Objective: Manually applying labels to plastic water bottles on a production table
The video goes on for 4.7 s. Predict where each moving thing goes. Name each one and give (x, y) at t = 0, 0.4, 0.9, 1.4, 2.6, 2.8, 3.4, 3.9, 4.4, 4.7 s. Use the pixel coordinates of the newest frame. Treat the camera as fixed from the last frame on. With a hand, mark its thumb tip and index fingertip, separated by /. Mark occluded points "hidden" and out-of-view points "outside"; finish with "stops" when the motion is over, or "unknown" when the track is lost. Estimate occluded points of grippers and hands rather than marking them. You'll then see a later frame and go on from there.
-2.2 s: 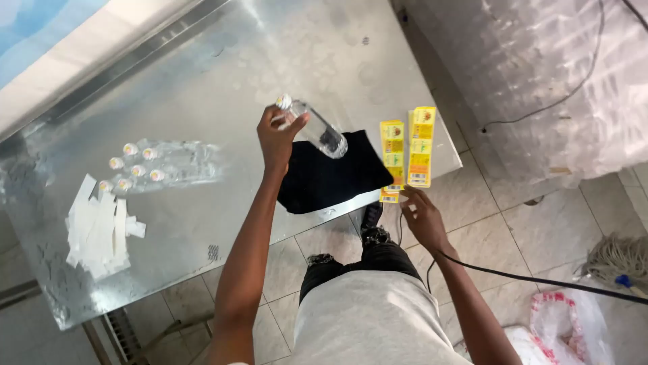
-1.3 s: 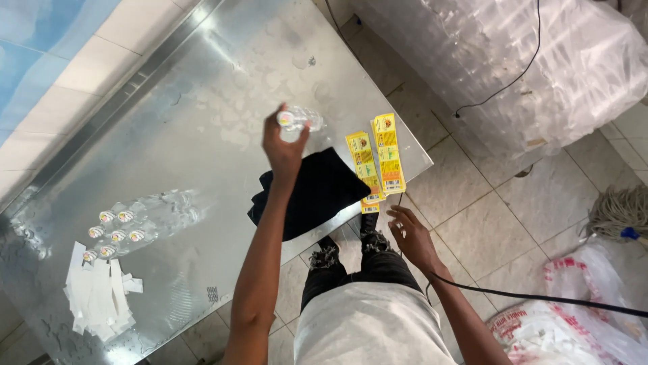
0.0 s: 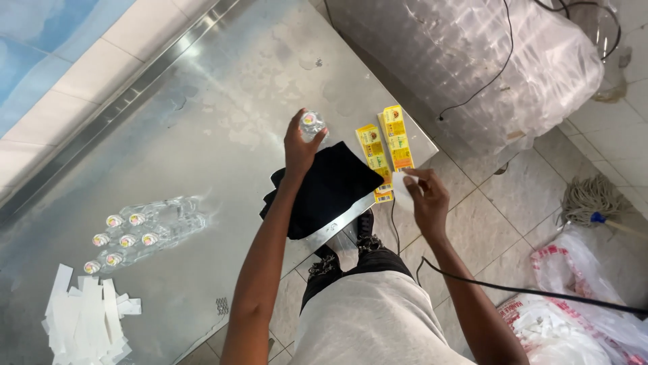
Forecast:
clear plastic water bottle: (312, 126) (338, 171) stops
yellow bottle label: (403, 192) (408, 226) (417, 217) (363, 208) (293, 248) (280, 246) (293, 256) (265, 236) (247, 256) (248, 257)
left hand: (326, 129)/(304, 108) (338, 148)/(327, 147) (348, 146)/(327, 145) (345, 200)/(345, 191) (260, 240)/(257, 231) (261, 243)/(261, 235) (270, 243)/(269, 234) (217, 245)/(211, 239) (223, 257)/(215, 246) (233, 260)/(236, 245)
right hand: (408, 179)/(407, 174) (412, 203)/(414, 195) (419, 199)/(419, 189) (360, 195)/(362, 178) (275, 242)/(277, 219) (261, 253)/(257, 242) (271, 239)/(269, 230) (300, 243)/(303, 245) (238, 252)/(236, 243) (234, 255)/(234, 248)

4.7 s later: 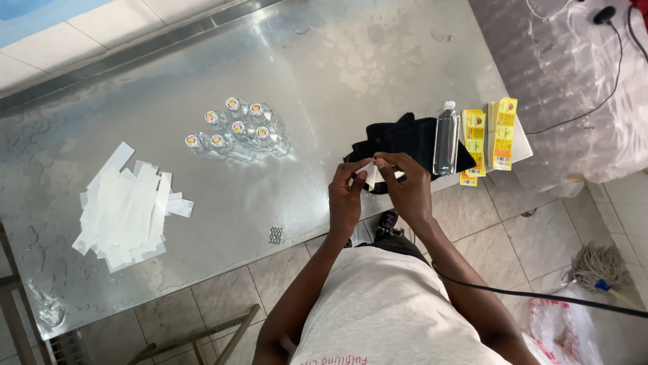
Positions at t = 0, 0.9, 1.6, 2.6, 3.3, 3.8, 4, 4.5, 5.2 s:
yellow bottle label: (372, 174) (367, 176) (344, 175) (311, 190) (317, 175) (372, 156) (390, 151) (423, 178) (449, 172)
white label backing strip: hidden hidden hidden hidden (234, 212) (161, 204) (161, 204) hidden hidden
left hand: (363, 170)/(369, 157) (334, 170)/(330, 156) (309, 174)/(296, 164) (310, 189)/(316, 174) (208, 230)/(214, 219) (154, 233)/(141, 249) (316, 187)/(316, 181) (405, 169)/(414, 172) (446, 169)/(438, 166)
right hand: (379, 159)/(376, 155) (412, 158)/(414, 159) (363, 153)/(361, 150) (315, 191)/(310, 187) (348, 164)/(345, 157) (401, 161)/(400, 149) (413, 158)/(412, 151) (451, 209)/(437, 205) (473, 205)/(462, 191)

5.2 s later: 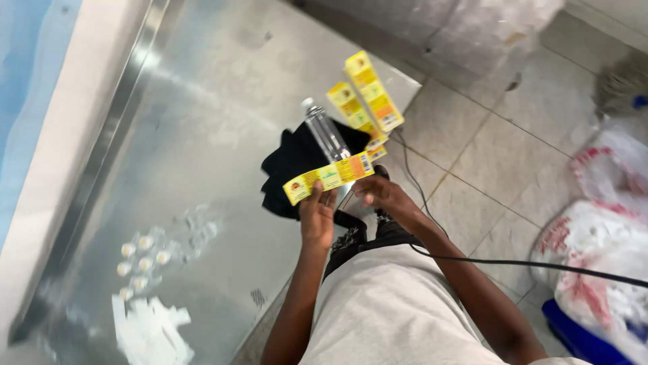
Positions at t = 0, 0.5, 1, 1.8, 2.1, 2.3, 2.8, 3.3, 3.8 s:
clear plastic water bottle: (327, 135) (327, 135) (327, 135) (327, 135) (316, 138) (303, 151) (260, 224) (242, 300) outside
yellow bottle label: (328, 177) (330, 153) (332, 154) (331, 158) (334, 159) (334, 164) (295, 213) (279, 300) outside
left hand: (319, 181)/(317, 176) (321, 158)/(315, 162) (323, 157)/(318, 162) (324, 162)/(320, 167) (328, 167)/(326, 170) (300, 187)/(279, 180) (257, 206)/(246, 212) (245, 293)/(221, 287) outside
right hand: (364, 196)/(357, 180) (336, 146)/(344, 149) (342, 146)/(346, 144) (335, 160)/(352, 143) (333, 169)/(349, 138) (335, 188)/(343, 142) (292, 233)/(275, 198) (278, 307)/(239, 282) outside

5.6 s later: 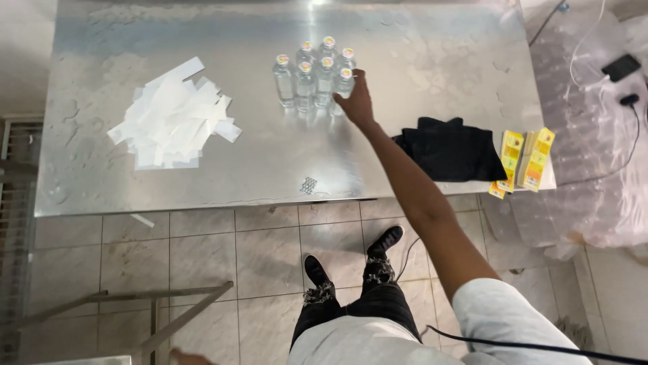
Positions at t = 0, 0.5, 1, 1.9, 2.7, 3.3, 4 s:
clear plastic water bottle: (342, 91) (463, 126) (482, 155) (490, 148) (500, 149) stops
yellow bottle label: (509, 159) (509, 159) (509, 159) (509, 159) (509, 159) (546, 191) (513, 147)
right hand: (334, 95)/(352, 71) (464, 116)/(482, 111) (477, 135)/(490, 136) (477, 149)/(502, 132) (500, 201)/(500, 187) (564, 175)/(582, 157) (539, 141)/(542, 131)

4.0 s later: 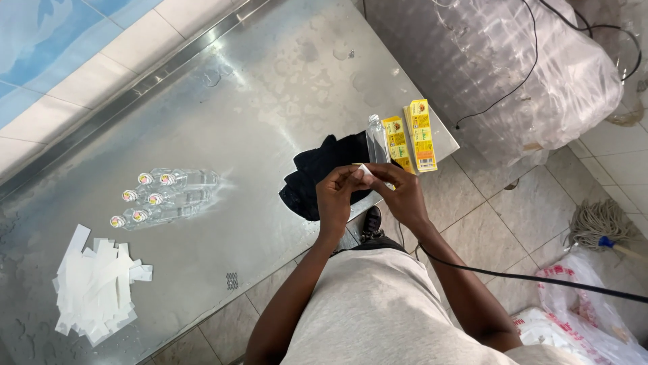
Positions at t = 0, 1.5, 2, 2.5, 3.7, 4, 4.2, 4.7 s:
yellow bottle label: (366, 172) (375, 158) (327, 204) (257, 250) (278, 201) (313, 168) (301, 189) (372, 187)
left hand: (358, 171)/(363, 167) (338, 171)/(333, 158) (305, 204)/(315, 189) (230, 253)/(232, 239) (88, 315)/(88, 304) unknown
right hand: (365, 180)/(365, 166) (395, 146)/(389, 143) (322, 202)/(316, 200) (239, 252)/(232, 249) (292, 199)/(290, 196) (331, 188)/(321, 186) (328, 217)/(319, 212) (426, 175)/(424, 167)

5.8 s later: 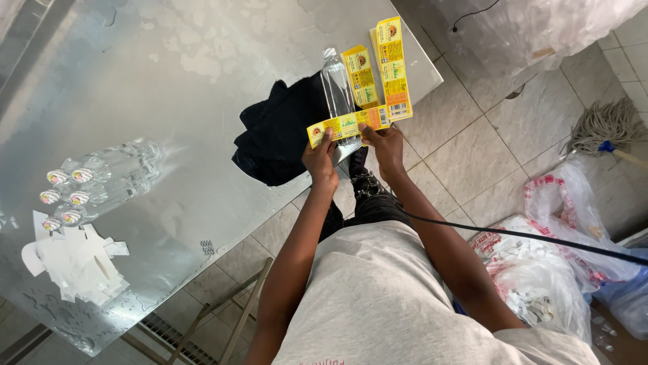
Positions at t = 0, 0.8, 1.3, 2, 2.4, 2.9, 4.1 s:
clear plastic water bottle: (339, 93) (318, 109) (275, 173) (240, 238) (207, 338) outside hidden
clear plastic water bottle: (117, 164) (117, 164) (117, 164) (117, 164) hidden hidden (206, 191)
yellow bottle label: (349, 125) (347, 139) (312, 183) (221, 294) outside outside hidden
left hand: (333, 129)/(326, 130) (296, 145)/(283, 138) (271, 157)/(247, 158) (249, 309)/(189, 321) (236, 356)/outside outside (249, 336)/(232, 350)
right hand: (356, 120)/(360, 126) (341, 162)/(360, 124) (298, 199)/(295, 157) (244, 276)/(236, 243) outside outside (201, 182)/(212, 144)

